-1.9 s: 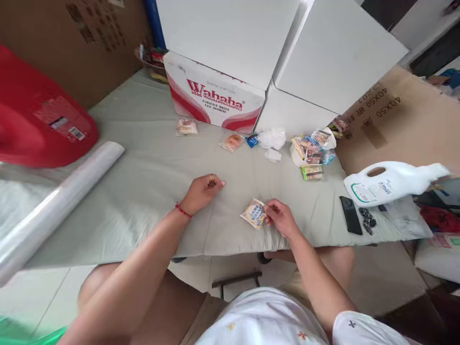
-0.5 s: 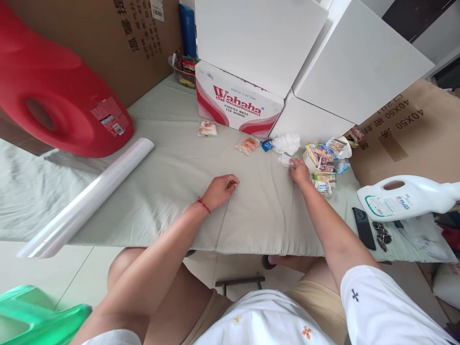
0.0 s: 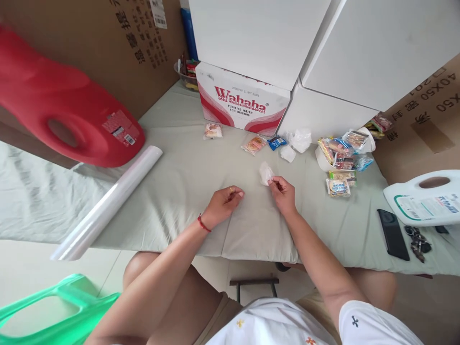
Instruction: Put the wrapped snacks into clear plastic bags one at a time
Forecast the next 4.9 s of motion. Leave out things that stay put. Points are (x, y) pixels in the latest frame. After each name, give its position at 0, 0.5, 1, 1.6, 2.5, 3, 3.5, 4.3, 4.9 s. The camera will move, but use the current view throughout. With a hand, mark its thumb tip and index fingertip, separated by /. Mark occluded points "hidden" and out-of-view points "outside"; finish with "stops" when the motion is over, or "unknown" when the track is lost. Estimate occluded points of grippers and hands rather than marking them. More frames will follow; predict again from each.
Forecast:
clear plastic bag: (267, 173) (282, 169) (273, 164) (274, 172) (263, 169) (269, 166) stops
left hand: (244, 192)/(243, 197) (274, 173)/(267, 176) (258, 163)/(257, 164) (265, 170)/(263, 156) (260, 157)/(258, 165) (265, 162)/(259, 161) (261, 165)/(260, 160) (272, 176)/(265, 175) (269, 174)/(264, 176)
right hand: (268, 183)/(267, 182) (282, 176)/(280, 177) (292, 170)/(288, 174) (282, 174)/(280, 180) (275, 185)/(278, 173) (294, 170)/(295, 178) (292, 175)/(299, 172) (277, 179)/(277, 179) (287, 175)/(288, 175)

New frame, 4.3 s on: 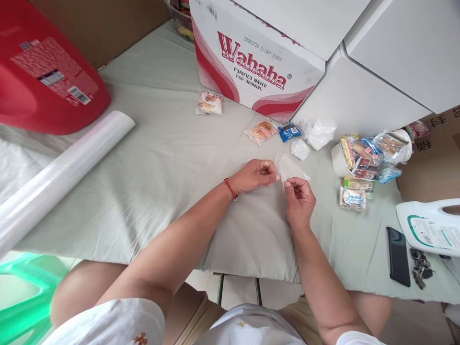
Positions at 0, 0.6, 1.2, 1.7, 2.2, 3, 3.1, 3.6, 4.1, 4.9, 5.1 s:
clear plastic bag: (290, 170) (288, 171) (286, 158) (270, 201) (267, 195) (272, 202) (274, 203) (269, 189) stops
left hand: (283, 179)/(273, 176) (279, 176)/(272, 176) (253, 146)/(245, 150) (256, 160)/(256, 158) (251, 153)/(250, 152) (277, 173)/(272, 174) (281, 176)/(270, 179) (286, 175)/(267, 181) (279, 180)/(275, 183) (283, 179)/(268, 190) (284, 178)/(275, 191)
right hand: (287, 183)/(287, 182) (301, 180)/(301, 179) (323, 190)/(329, 192) (325, 218)/(320, 211) (279, 196)/(282, 186) (293, 200)/(293, 202) (296, 199)/(295, 201) (283, 193)/(279, 191) (286, 190)/(276, 190) (292, 176)/(291, 183) (285, 178)/(284, 188)

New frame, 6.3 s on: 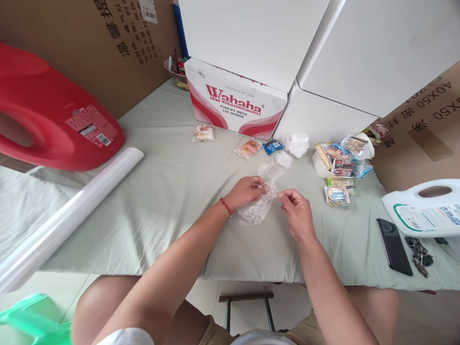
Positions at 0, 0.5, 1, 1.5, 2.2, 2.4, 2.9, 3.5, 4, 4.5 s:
clear plastic bag: (261, 196) (256, 205) (251, 202) (244, 206) (252, 189) (253, 191) (250, 192) (253, 188) (262, 202) (263, 214)
left hand: (271, 190)/(267, 192) (235, 199)/(232, 207) (237, 200)/(232, 215) (239, 199)/(232, 196) (218, 176)/(220, 189) (217, 176)/(216, 183) (256, 237)/(257, 206) (243, 218)/(245, 224) (234, 234)/(232, 235) (234, 219)/(237, 197)
right hand: (279, 193)/(279, 197) (281, 204)/(282, 210) (255, 204)/(258, 192) (248, 200)/(240, 200) (287, 187)/(287, 191) (289, 185)/(289, 190) (281, 184)/(283, 189) (260, 210)/(270, 195) (304, 213)/(304, 206) (301, 234)/(303, 225)

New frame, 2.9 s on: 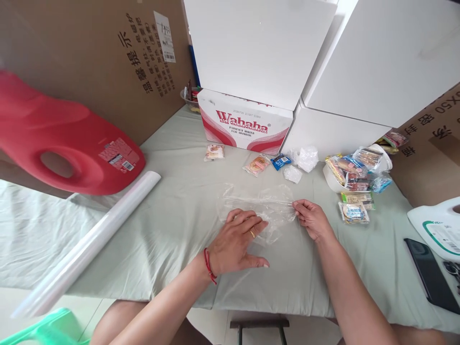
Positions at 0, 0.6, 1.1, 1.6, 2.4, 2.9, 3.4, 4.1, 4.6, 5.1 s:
clear plastic bag: (259, 211) (262, 207) (272, 221) (273, 233) (271, 233) (271, 235) (266, 229) (261, 240) stops
orange snack in clear wrapper: (257, 165) (257, 165) (257, 165) (257, 165) (257, 165) (257, 165) (257, 165) (257, 165) (252, 167) (280, 191)
left hand: (267, 262)/(267, 226) (253, 240)/(255, 245) (244, 259)/(242, 259) (244, 239)/(246, 215) (233, 216)/(240, 208) (238, 209)/(242, 203) (224, 194)/(226, 185) (244, 211)/(238, 196) stops
right hand: (291, 202)/(293, 207) (270, 232)/(280, 213) (318, 234)/(317, 224) (316, 257)/(318, 246) (209, 299)/(219, 255) (211, 296)/(212, 262) (218, 319)/(215, 281) (199, 341)/(194, 300) (261, 170)/(251, 161) (278, 195)/(279, 192)

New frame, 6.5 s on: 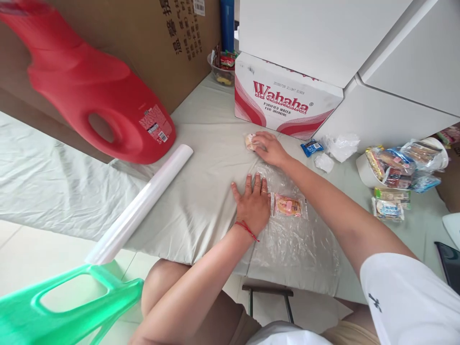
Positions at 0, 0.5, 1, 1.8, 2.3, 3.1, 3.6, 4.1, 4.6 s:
clear plastic bag: (293, 226) (293, 226) (293, 226) (293, 226) (293, 226) (293, 226) (291, 222) (290, 234) (288, 236)
white and pink snack packet: (252, 142) (257, 141) (256, 139) (297, 205) (287, 204) (289, 208) stops
left hand: (267, 194)/(266, 179) (268, 194)/(265, 179) (268, 193)/(265, 178) (263, 194)/(262, 179) (261, 194)/(268, 185) (261, 191)/(252, 167) (256, 188)/(257, 182) (243, 196)/(250, 196) (278, 212)/(281, 197)
right hand: (254, 145)/(251, 140) (253, 149)/(262, 137) (250, 142)/(263, 132) (294, 218)/(293, 193) (291, 220)/(293, 196) (312, 185)/(308, 176) (289, 180)/(290, 179) (302, 215)/(292, 216) (298, 219)/(282, 215)

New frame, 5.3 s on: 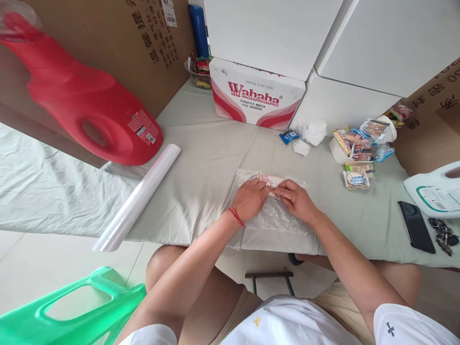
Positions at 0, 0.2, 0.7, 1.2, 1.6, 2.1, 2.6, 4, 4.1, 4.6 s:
clear plastic bag: (272, 201) (272, 201) (273, 204) (269, 187) (267, 184) (268, 184) (267, 182) (277, 183) stops
left hand: (268, 194)/(267, 195) (271, 198)/(268, 196) (267, 196)/(270, 190) (257, 190)/(265, 193) (256, 186)/(261, 191) (256, 180)/(252, 187) (244, 169)/(237, 173) (243, 176)/(241, 177) stops
right hand: (280, 195)/(268, 191) (282, 202)/(269, 197) (280, 232)/(273, 225) (288, 180)/(282, 180) (277, 171)/(272, 172) (277, 171)/(273, 173) (277, 171)/(274, 175) (312, 177)/(315, 180) (315, 173)/(317, 176) (309, 190)/(310, 189)

